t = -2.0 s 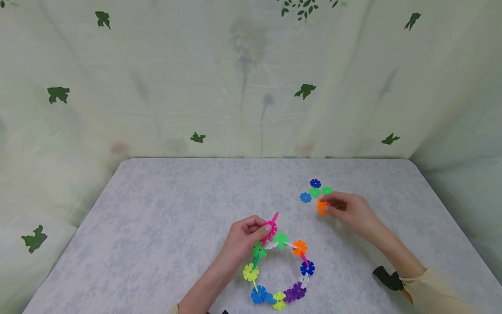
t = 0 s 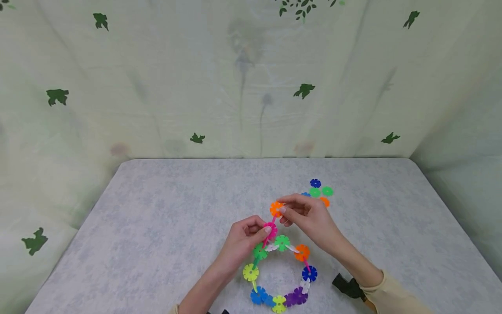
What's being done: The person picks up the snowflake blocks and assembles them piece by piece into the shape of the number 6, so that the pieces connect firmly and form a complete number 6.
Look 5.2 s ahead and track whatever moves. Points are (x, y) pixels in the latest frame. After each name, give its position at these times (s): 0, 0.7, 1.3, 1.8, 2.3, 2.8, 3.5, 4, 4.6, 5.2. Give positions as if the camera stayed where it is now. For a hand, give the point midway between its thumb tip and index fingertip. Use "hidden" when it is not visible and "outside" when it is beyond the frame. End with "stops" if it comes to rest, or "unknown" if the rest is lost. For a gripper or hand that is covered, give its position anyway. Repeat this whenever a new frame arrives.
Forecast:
orange snowflake block: (277, 209) (263, 211) (271, 208) (275, 210) (277, 211) (278, 213) (273, 212) stops
orange snowflake block: (325, 202) (323, 202) (325, 207) (297, 207) (288, 207) (286, 210) (283, 209) stops
green snowflake block: (328, 191) (328, 191) (328, 191) (328, 191) (328, 191) (328, 191) (328, 191) (329, 190) (328, 195) (308, 201)
left hand: (263, 230) (257, 212) (264, 213) (267, 214) (270, 214) (271, 214) (267, 215) (267, 216) (265, 215) (262, 214)
right hand: (272, 207) (317, 201) (317, 206) (291, 207) (282, 209) (281, 212) (313, 203) (322, 189) (321, 194) (300, 199)

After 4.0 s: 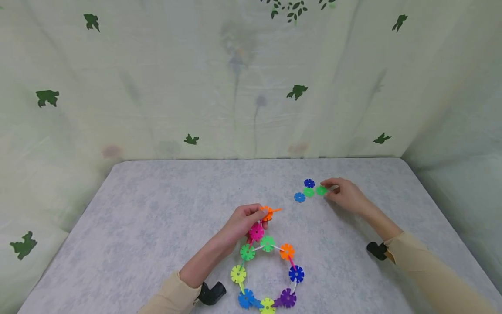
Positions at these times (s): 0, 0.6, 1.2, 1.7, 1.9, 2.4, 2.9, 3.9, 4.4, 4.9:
orange snowflake block: (267, 213) (266, 213) (263, 213) (264, 213) (264, 215) (264, 217) (261, 220) (258, 220) stops
orange snowflake block: (276, 210) (276, 212) (274, 210) (274, 210) (275, 213) (272, 214) (270, 214) (268, 214) stops
green snowflake block: (322, 190) (321, 195) (300, 201) (284, 206) (284, 209) (282, 211) (279, 211) (277, 212) (277, 211) (275, 208)
dark blue snowflake block: (309, 183) (309, 183) (309, 183) (309, 183) (309, 183) (309, 183) (309, 183) (314, 184) (307, 191) (289, 207)
right hand: (315, 189) (314, 194) (293, 199) (278, 205) (277, 208) (276, 208) (285, 205) (305, 184) (301, 191) (286, 209)

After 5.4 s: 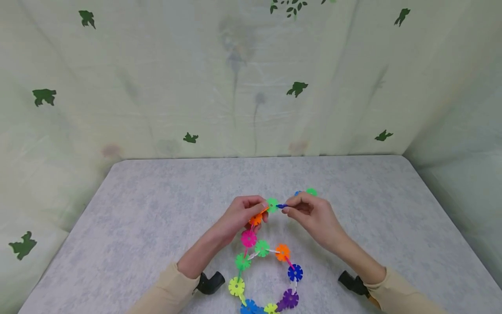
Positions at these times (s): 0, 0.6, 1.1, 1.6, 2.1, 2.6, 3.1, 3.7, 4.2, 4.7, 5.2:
multicolored snowflake block ring assembly: (264, 272) (266, 272) (267, 271) (266, 270) (267, 271) (268, 271) (270, 270) (271, 270) (272, 270) stops
green snowflake block: (271, 205) (266, 202) (264, 201) (262, 201) (262, 201) (262, 201) (262, 200) (263, 201) (262, 201) (262, 201) (259, 205)
dark blue snowflake block: (282, 206) (275, 202) (272, 201) (272, 202) (271, 201) (271, 201) (271, 200) (272, 202) (272, 201) (270, 201) (267, 205)
light blue snowflake block: (298, 193) (298, 193) (298, 193) (300, 195) (291, 198) (283, 201) (282, 200) (282, 200) (282, 201) (280, 203) (277, 204)
left hand: (261, 208) (257, 205) (255, 204) (255, 206) (254, 206) (255, 205) (255, 205) (256, 205) (256, 204) (255, 205) (251, 205)
right hand: (278, 210) (277, 206) (300, 191) (294, 195) (285, 195) (278, 198) (277, 196) (275, 197) (275, 199) (273, 200) (288, 192)

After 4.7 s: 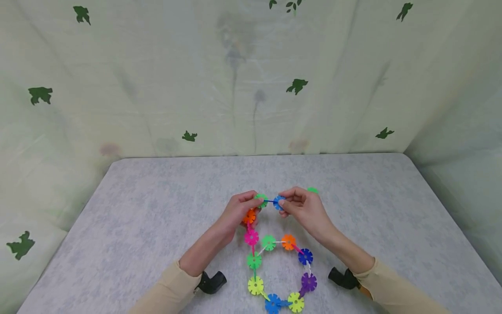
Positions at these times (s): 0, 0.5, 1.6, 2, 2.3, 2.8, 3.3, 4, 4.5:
multicolored snowflake block ring assembly: (277, 266) (274, 267) (273, 269) (272, 270) (273, 271) (276, 271) (285, 272) (285, 270) (281, 268)
orange snowflake block: (249, 216) (246, 220) (243, 224) (240, 227) (241, 226) (244, 226) (249, 229) (251, 226) (251, 220)
green snowflake block: (261, 201) (258, 204) (255, 210) (254, 213) (254, 211) (255, 211) (259, 212) (261, 210) (263, 203)
green snowflake block: (313, 190) hidden (304, 196) (290, 205) (286, 202) (286, 200) (286, 203) (287, 201) (290, 201)
left hand: (255, 204) (251, 204) (259, 203) (262, 206) (261, 202) (263, 202) (265, 202) (260, 202) (255, 203)
right hand: (272, 200) (288, 191) (297, 194) (283, 204) (280, 203) (282, 202) (280, 206) (288, 237) (287, 247)

